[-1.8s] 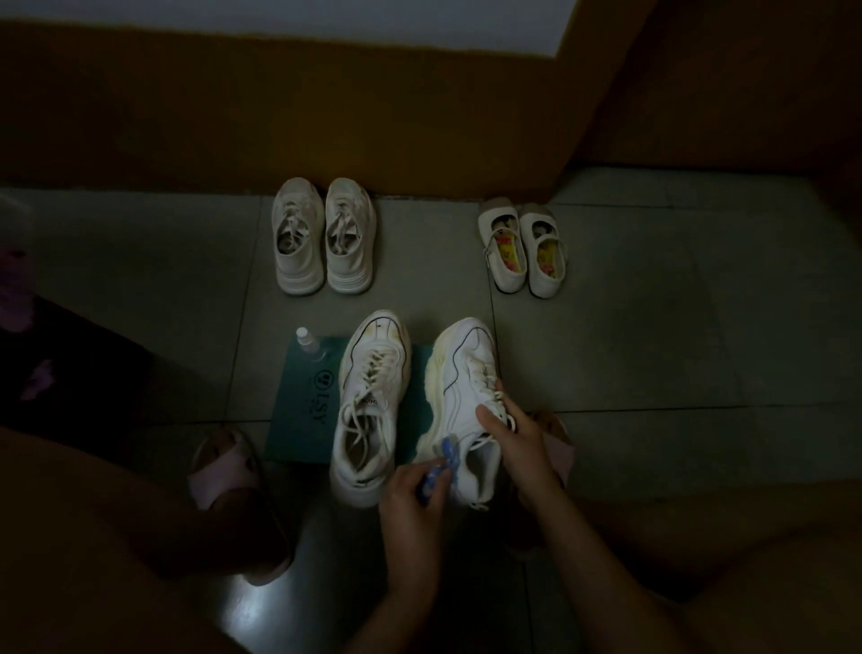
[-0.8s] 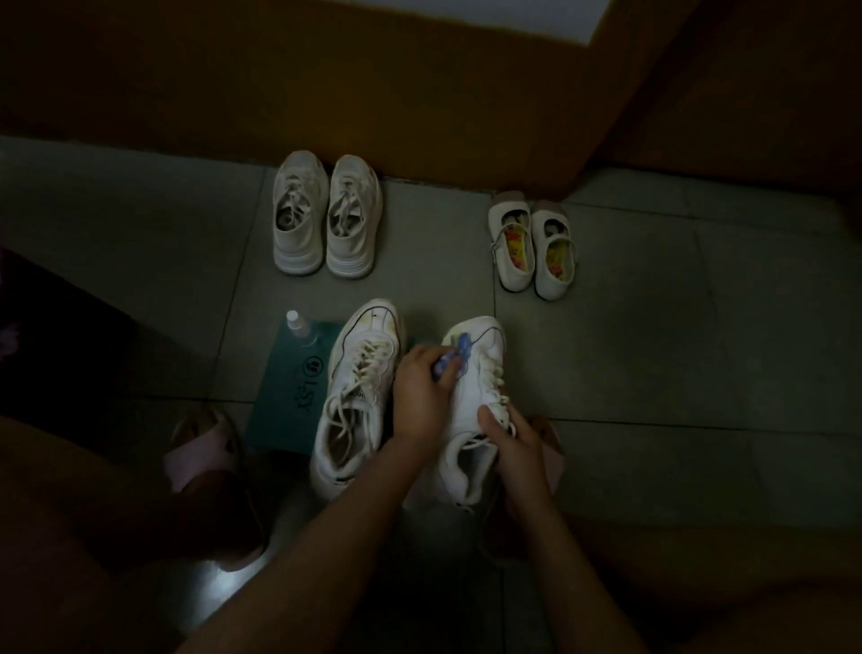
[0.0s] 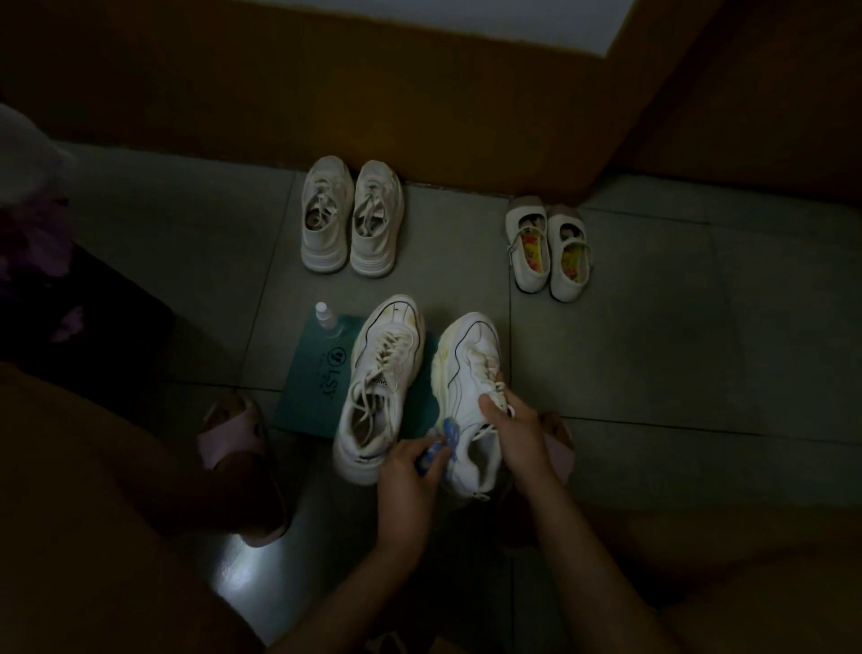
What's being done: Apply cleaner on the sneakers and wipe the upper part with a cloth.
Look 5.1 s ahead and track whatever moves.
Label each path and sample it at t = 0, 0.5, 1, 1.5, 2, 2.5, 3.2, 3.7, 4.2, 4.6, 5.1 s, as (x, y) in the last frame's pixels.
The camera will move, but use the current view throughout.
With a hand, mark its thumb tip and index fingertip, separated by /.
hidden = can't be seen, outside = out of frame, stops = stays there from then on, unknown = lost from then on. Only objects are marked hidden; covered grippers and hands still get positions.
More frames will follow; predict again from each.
white sneaker with dark piping: (469, 401) (464, 400) (460, 403) (460, 404) (457, 401) (455, 395) (456, 393) (460, 400) (456, 400) (452, 409) (452, 409)
blue and white cloth: (439, 445) (432, 472) (422, 459) (493, 418) (531, 429) (492, 372) (483, 419) (524, 437) (502, 412) (460, 329) (408, 285)
left hand: (447, 450)/(449, 447) (443, 477)/(445, 475) (429, 447)/(435, 453) (451, 382)/(492, 395) (487, 487)/(437, 403) (464, 426)/(438, 383) (458, 414)/(442, 389) (479, 433)/(444, 389) (475, 442)/(439, 394) (415, 356)/(368, 327) (406, 352)/(367, 342)
right hand: (482, 399)/(482, 386) (474, 399)/(483, 382) (452, 394)/(477, 372) (480, 432)/(492, 388) (533, 415)/(535, 414) (500, 357)/(503, 344) (471, 423)/(473, 400) (527, 434)/(534, 421) (510, 409)/(517, 393) (463, 326)/(468, 313) (406, 276)/(406, 275)

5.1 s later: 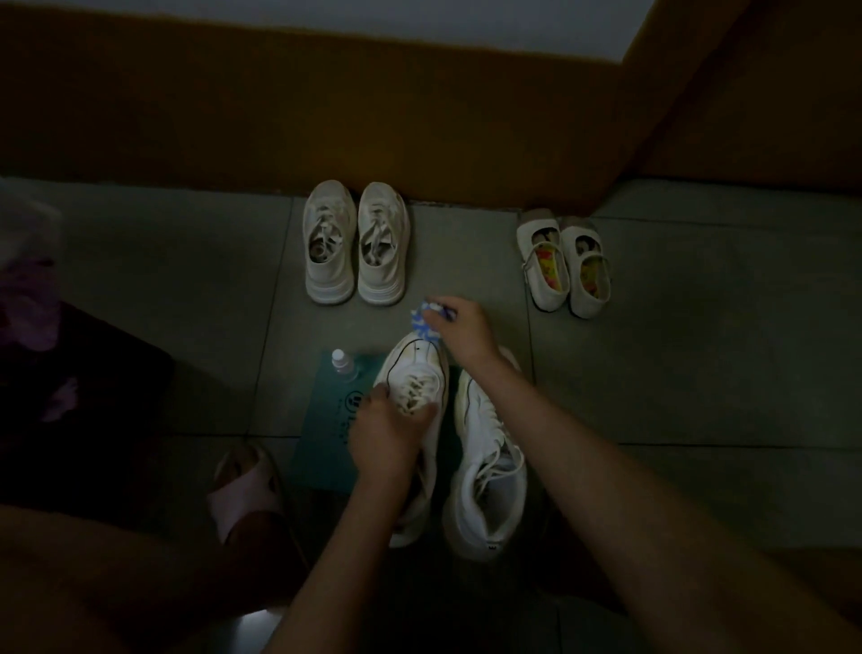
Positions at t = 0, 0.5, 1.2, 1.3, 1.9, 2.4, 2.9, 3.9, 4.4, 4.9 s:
white sneaker with dark piping: (409, 432) (408, 429) (411, 427) (411, 428) (407, 432) (408, 434) (407, 431) (395, 434) stops
blue and white cloth: (428, 321) (424, 350) (434, 333) (440, 327) (443, 365) (407, 339) (442, 317) (430, 371) (455, 336) (435, 338)
left hand: (434, 398)/(389, 386) (429, 398)/(383, 381) (426, 399)/(382, 379) (425, 400)/(382, 380) (422, 398)/(382, 383) (420, 400)/(382, 382) (413, 400)/(378, 383) (394, 400)/(379, 387) stops
right hand: (426, 312)/(425, 309) (425, 367)/(416, 352) (425, 323)/(421, 318) (440, 306)/(437, 300) (431, 363)/(430, 351) (432, 366)/(413, 355) (439, 315)/(434, 301) (422, 381)/(418, 360) (456, 327)/(448, 314) (400, 330)/(399, 337)

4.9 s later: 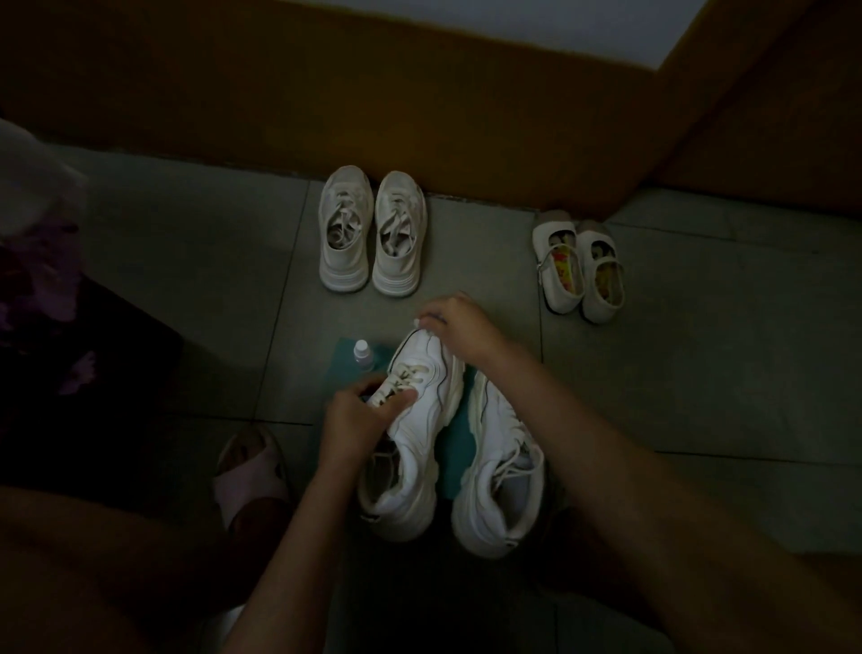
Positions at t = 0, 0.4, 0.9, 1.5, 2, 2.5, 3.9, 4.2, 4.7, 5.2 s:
blue and white cloth: (460, 334) (444, 335) (430, 413) (455, 299) (444, 323) (452, 382) (449, 379) (434, 427) (411, 514) (469, 454)
right hand: (422, 323)/(419, 330) (439, 351)/(431, 335) (422, 429)/(426, 389) (433, 309)/(445, 307) (428, 326)/(437, 309) (437, 379)/(439, 375) (435, 369)/(442, 362) (418, 420)/(422, 418) (392, 506)/(397, 509) (472, 434)/(474, 429)

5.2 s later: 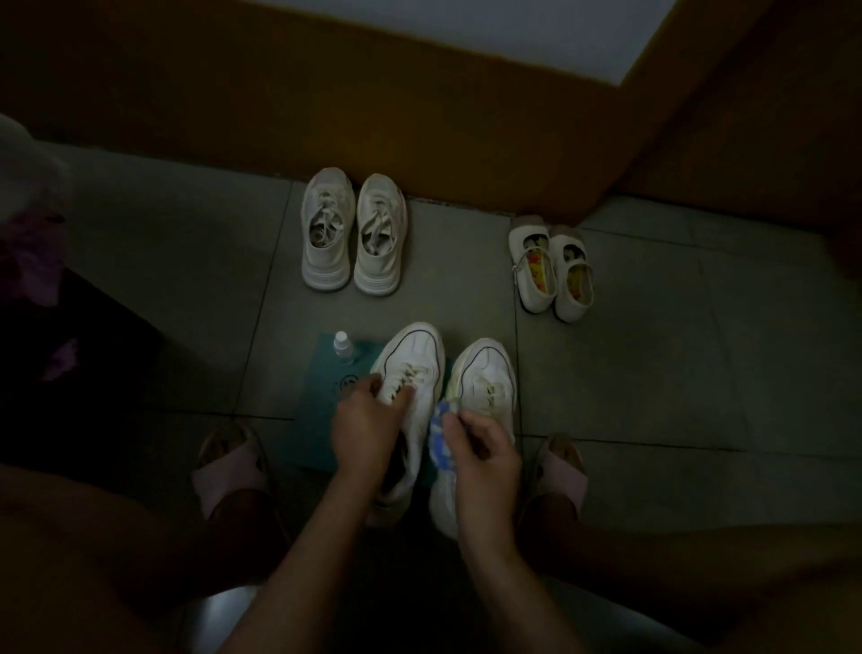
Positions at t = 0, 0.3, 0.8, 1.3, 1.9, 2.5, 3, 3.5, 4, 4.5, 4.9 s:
blue and white cloth: (443, 434) (447, 361) (370, 324) (418, 310) (400, 344) (379, 386) (416, 323) (417, 336) (404, 335) (383, 358) (375, 398)
left hand: (407, 382)/(380, 373) (393, 351)/(373, 354) (376, 311)/(379, 318) (429, 309)/(424, 296) (405, 358)/(401, 344) (384, 385)/(379, 405) (414, 311)/(412, 311) (408, 337)/(421, 323) (412, 347)/(413, 333) (390, 369)/(391, 365) (384, 401)/(385, 396)
right hand: (446, 415)/(448, 411) (449, 339)/(448, 341) (421, 343)/(427, 324) (387, 375)/(420, 363) (412, 384)/(428, 361) (404, 399)/(431, 359) (405, 391)/(431, 356) (404, 393)/(429, 358) (403, 398)/(428, 360) stops

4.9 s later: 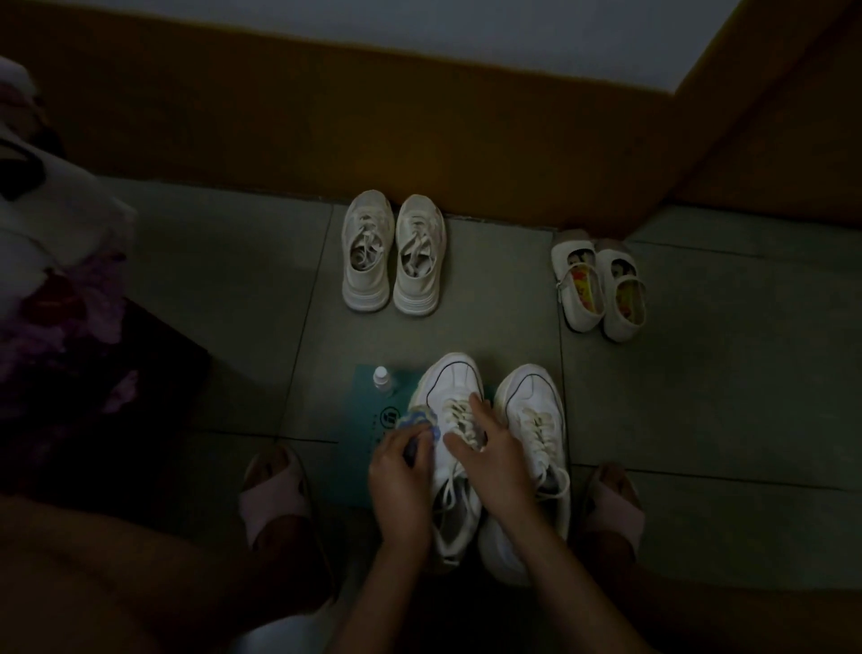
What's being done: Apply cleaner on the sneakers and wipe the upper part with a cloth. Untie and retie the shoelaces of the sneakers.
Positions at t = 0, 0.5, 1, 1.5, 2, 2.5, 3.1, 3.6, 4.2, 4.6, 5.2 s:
white sneaker with dark piping: (446, 456) (447, 461) (447, 460) (445, 460) (445, 460) (445, 460) (442, 460) (438, 464) (438, 464) (441, 468) (440, 476)
blue and white cloth: (418, 429) (471, 348) (453, 359) (447, 395) (443, 461) (420, 478) (393, 653) outside outside (349, 577) (355, 614)
left hand: (427, 432)/(428, 427) (472, 351)/(477, 347) (450, 374)/(456, 368) (439, 396)/(444, 392) (429, 427)/(433, 422) (431, 437)/(434, 431) (420, 499)/(425, 505) (419, 544)/(426, 551) (441, 596)/(448, 602) (374, 468)/(372, 465) (421, 441)/(424, 430)
right hand: (447, 433)/(469, 392) (452, 428)/(473, 391) (452, 429)/(471, 392) (449, 431)/(470, 394) (450, 429)/(470, 395) (451, 428)/(471, 395) (448, 427)/(469, 398) (445, 427)/(466, 398) (445, 427)/(467, 396) (437, 433)/(468, 401) (459, 479)/(463, 442)

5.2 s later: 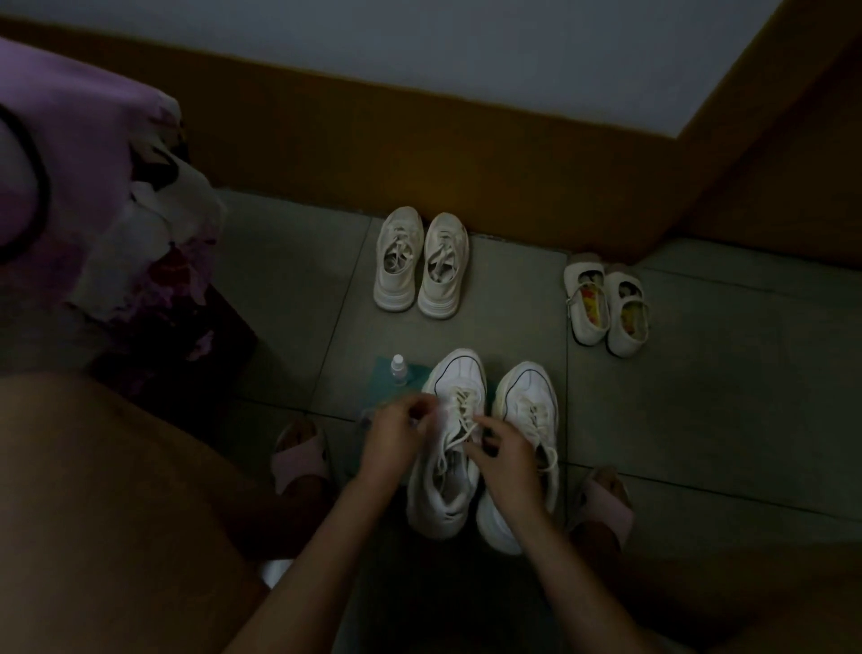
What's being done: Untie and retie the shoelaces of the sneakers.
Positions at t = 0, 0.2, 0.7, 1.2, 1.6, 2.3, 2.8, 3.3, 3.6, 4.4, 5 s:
left hand: (433, 412)/(436, 404) (445, 428)/(460, 421) (452, 444)/(459, 431) (457, 343)/(463, 353) (460, 369)/(465, 361) (451, 391)/(465, 402) (472, 309)/(482, 294) (472, 398)/(426, 345) (475, 412)/(477, 413) (464, 408)/(473, 402) (464, 407)/(467, 405)
right hand: (462, 445)/(468, 416) (467, 443)/(460, 416) (481, 416)/(477, 427) (529, 369)/(491, 400) (510, 385)/(502, 394) (491, 399)/(487, 405) (491, 390)/(483, 402) (481, 399)/(473, 408) (476, 387)/(477, 390) (485, 396)/(500, 406) (481, 406)/(470, 399)

